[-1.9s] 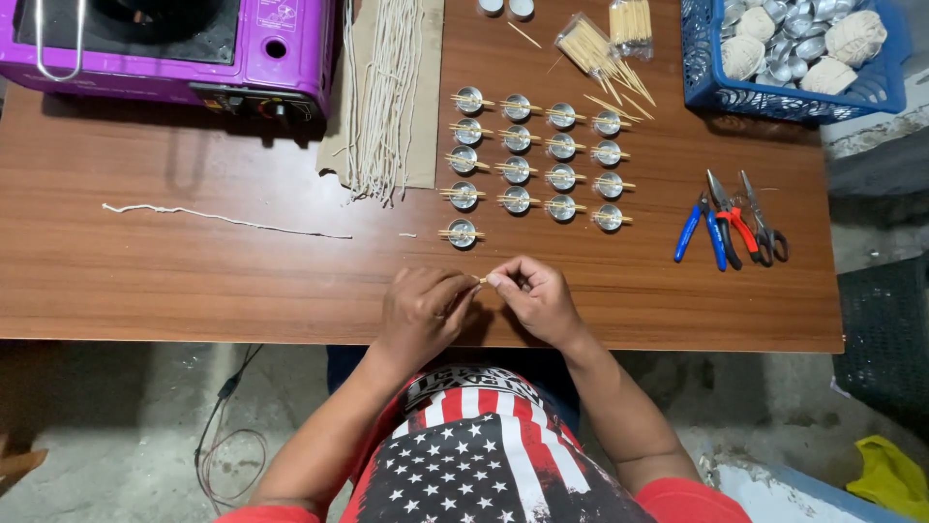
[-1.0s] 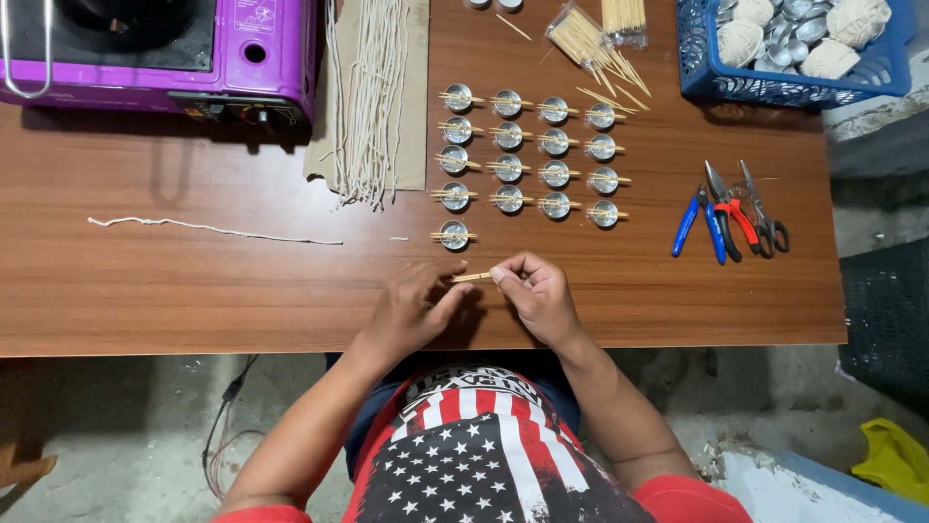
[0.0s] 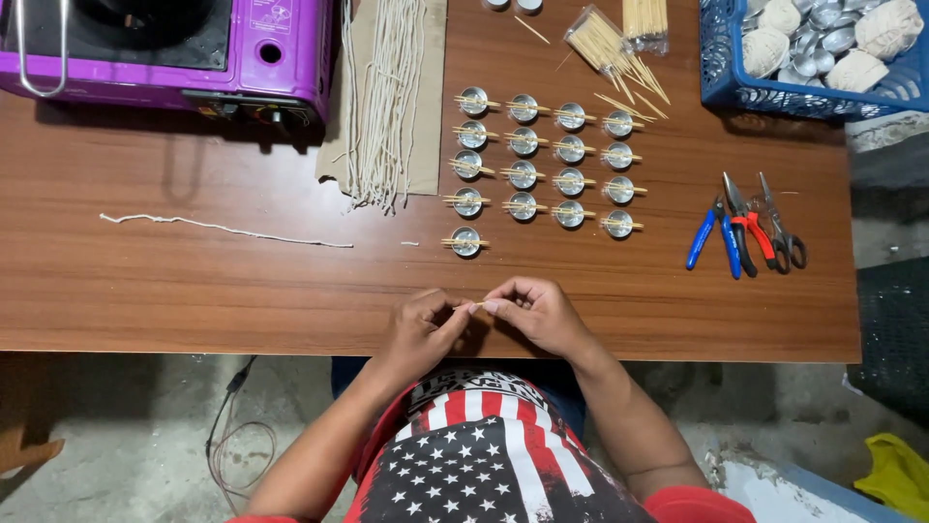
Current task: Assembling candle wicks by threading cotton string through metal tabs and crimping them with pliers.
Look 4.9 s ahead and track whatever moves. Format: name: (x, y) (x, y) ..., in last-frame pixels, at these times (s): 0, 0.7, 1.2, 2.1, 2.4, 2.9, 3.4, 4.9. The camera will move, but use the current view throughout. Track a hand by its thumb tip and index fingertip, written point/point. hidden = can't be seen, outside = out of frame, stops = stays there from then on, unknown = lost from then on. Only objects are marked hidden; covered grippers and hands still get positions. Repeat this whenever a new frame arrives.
wooden toothpick wick holder: (476, 304) (481, 302) (486, 269) (502, 268) (504, 255) (514, 245) (518, 246) (509, 254)
red and black needle-nose pliers: (745, 221) (745, 221) (744, 219) (752, 221) (780, 211) (574, 294) (544, 301) (537, 306)
left hand: (469, 311)/(470, 307) (481, 309)/(481, 311) (475, 270)/(476, 273) (491, 271)/(490, 275) (492, 256)/(491, 263) (504, 246)/(499, 257) (505, 249)/(501, 264) (504, 256)/(499, 265)
right hand: (486, 303)/(483, 298) (489, 303)/(487, 298) (728, 242)/(749, 244) (748, 239)/(761, 247) (781, 231)/(773, 251) (572, 333)/(544, 301) (542, 329)/(528, 323) (543, 341)/(530, 337)

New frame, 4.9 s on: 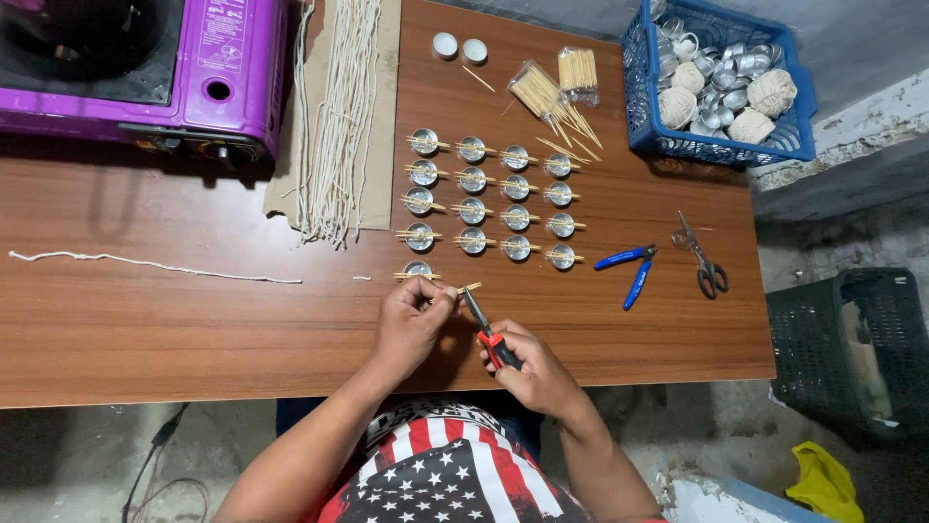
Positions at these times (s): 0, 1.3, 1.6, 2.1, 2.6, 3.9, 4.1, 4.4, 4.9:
wooden toothpick wick holder: (463, 289) (462, 288) (463, 288) (455, 282) (409, 264) (418, 318) (432, 308) stops
red and black needle-nose pliers: (491, 340) (492, 338) (493, 339) (545, 315) (677, 267) (674, 274) stops
short cotton wick piece: (361, 278) (361, 278) (361, 278) (361, 278) (361, 278) (361, 278) (361, 278) (370, 280) (395, 286)
left hand: (458, 292)/(454, 300) (456, 292)/(452, 300) (457, 292)/(453, 300) (445, 284)/(444, 293) (394, 274)/(397, 267) (408, 329)/(412, 299) (362, 290)/(366, 275) (362, 281)/(360, 280) (386, 290)/(383, 277)
right hand: (497, 374)/(485, 370) (502, 370)/(493, 367) (504, 370)/(494, 367) (547, 340)/(549, 344) (658, 277)/(677, 282) (435, 321)/(427, 319) (446, 313)/(441, 300) (447, 309)/(442, 296) (439, 311)/(436, 301)

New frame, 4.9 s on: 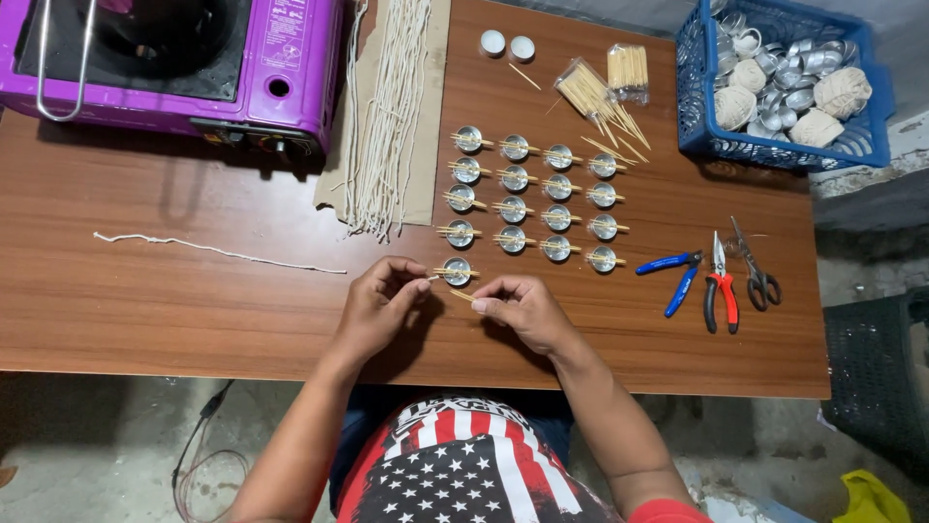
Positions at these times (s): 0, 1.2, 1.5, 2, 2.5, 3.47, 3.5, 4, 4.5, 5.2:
wooden toothpick wick holder: (467, 298) (469, 310) (469, 316) (469, 321) (470, 328) (469, 315) (469, 313) (465, 317) (467, 314) (466, 303)
short cotton wick piece: (431, 279) (454, 301) (461, 311) (464, 319) (467, 326) (466, 318) (464, 315) (461, 318) (463, 316) (462, 307)
left hand: (423, 283)/(420, 269) (450, 308)/(442, 289) (457, 314)/(441, 301) (463, 325)/(456, 307) (464, 329)/(448, 306) (454, 320)/(460, 313) (454, 319)/(460, 313) (455, 323)/(456, 318) (459, 320)/(459, 314) (457, 310)/(456, 302)
right hand: (473, 306)/(471, 296) (478, 315)/(477, 312) (480, 323)/(479, 321) (480, 325)/(479, 324) (478, 331)/(477, 328) (479, 319)/(478, 308) (480, 318)/(480, 306) (479, 318)/(477, 315) (481, 315)/(479, 313) (483, 304)/(478, 301)

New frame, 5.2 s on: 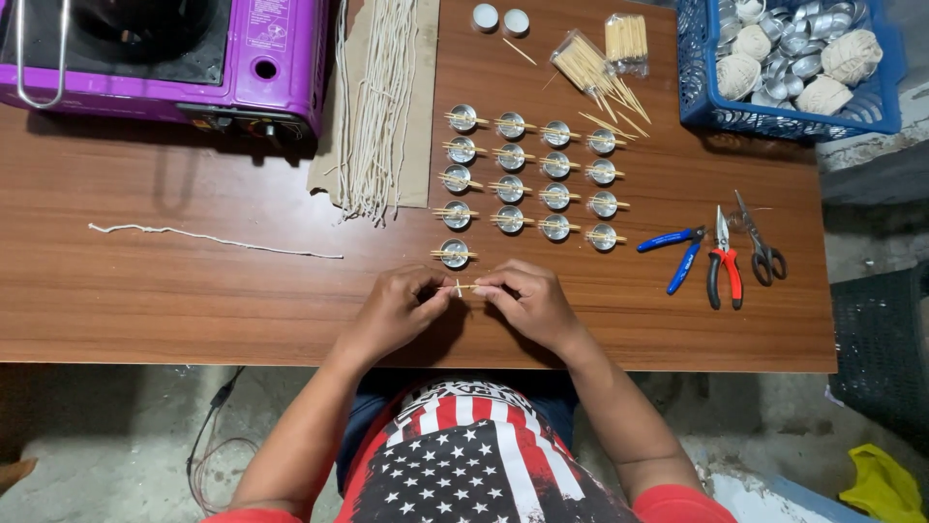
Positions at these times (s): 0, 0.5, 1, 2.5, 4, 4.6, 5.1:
wooden toothpick wick holder: (463, 286) (462, 287) (457, 277) (471, 252) (463, 265) (496, 278) (508, 258)
short cotton wick piece: (459, 289) (458, 289) (450, 277) (464, 254) (458, 266) (498, 278) (505, 258)
left hand: (454, 293)/(453, 285) (455, 292)/(455, 286) (442, 280)/(447, 275) (447, 265)/(452, 254) (437, 273)/(444, 260) (477, 283)/(482, 273) (492, 283)/(496, 227)
right hand: (480, 286)/(475, 283) (477, 289)/(472, 285) (578, 219)/(572, 216) (748, 113)/(769, 107) (498, 271)/(511, 252) (513, 277)/(512, 269) (527, 258)/(522, 252)

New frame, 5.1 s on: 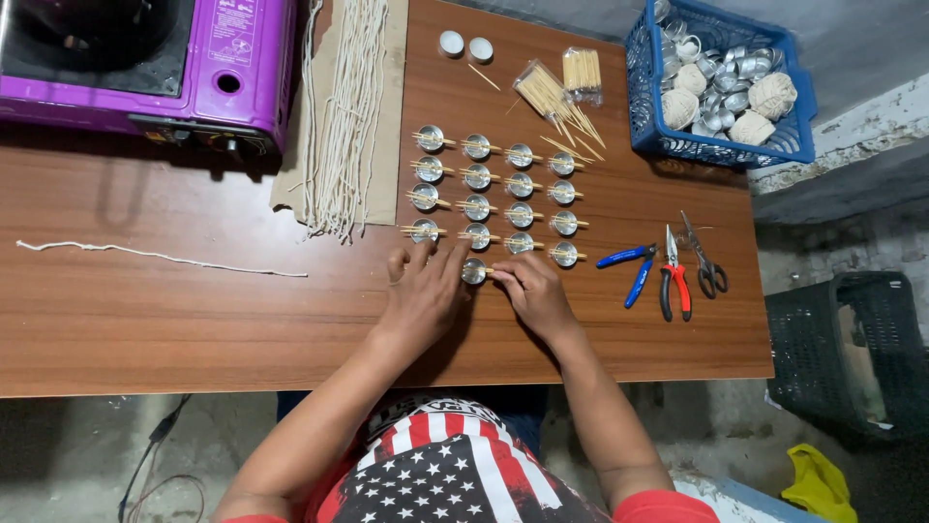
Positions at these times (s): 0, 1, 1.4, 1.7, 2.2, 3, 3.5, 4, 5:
blue-handled wire cutters: (633, 267) (633, 267) (633, 267) (633, 267) (637, 238) (655, 252) stops
left hand: (460, 297)/(464, 242) (470, 289)/(474, 237) (460, 289)/(466, 248) (368, 257)/(364, 241) (272, 257)/(272, 241) (189, 239)/(199, 228) (203, 242)/(207, 227) (133, 243)/(130, 230) (1, 286)/outside
right hand: (494, 272)/(489, 267) (493, 271)/(492, 265) (511, 274)/(509, 269) (613, 248)/(659, 238) (625, 254)/(643, 231) (620, 222)/(630, 206) (158, 75)/(171, 72) outside outside

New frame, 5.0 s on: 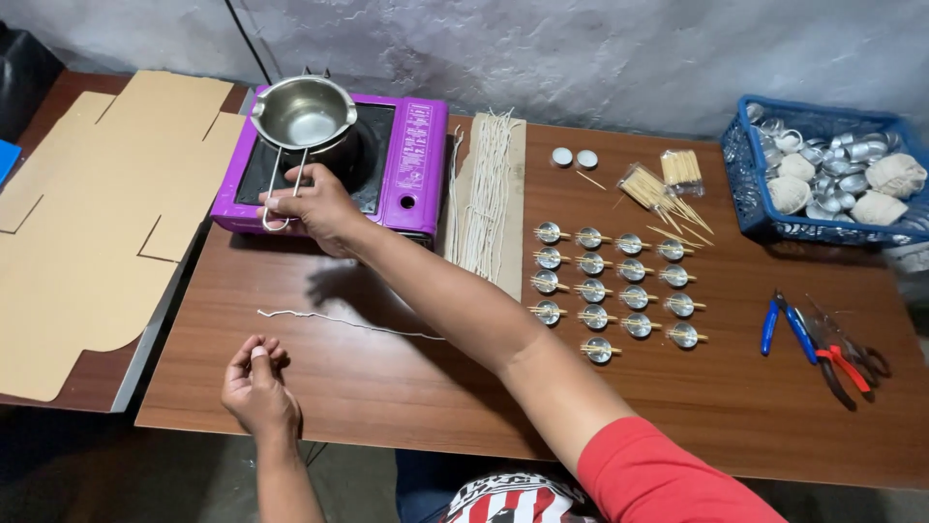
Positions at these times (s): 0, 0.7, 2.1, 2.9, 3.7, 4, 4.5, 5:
steel melting pot with wire handle: (303, 115) (306, 117) (315, 91) (500, 160) (586, 234) (587, 251) (604, 264) (642, 250)
left hand: (258, 347)/(257, 341) (262, 347)/(261, 342) (259, 345)/(262, 341) (265, 342)/(266, 339) (335, 333)/(336, 325) (334, 334)/(337, 327) (335, 334)/(338, 328) (299, 352)/(352, 373)
right hand: (268, 203)/(290, 179) (271, 198)/(290, 179) (281, 176)/(296, 156) (494, 258)/(496, 231) (608, 332)/(598, 308) (618, 338)/(616, 322) (643, 338)/(639, 332) (679, 319)/(672, 320)

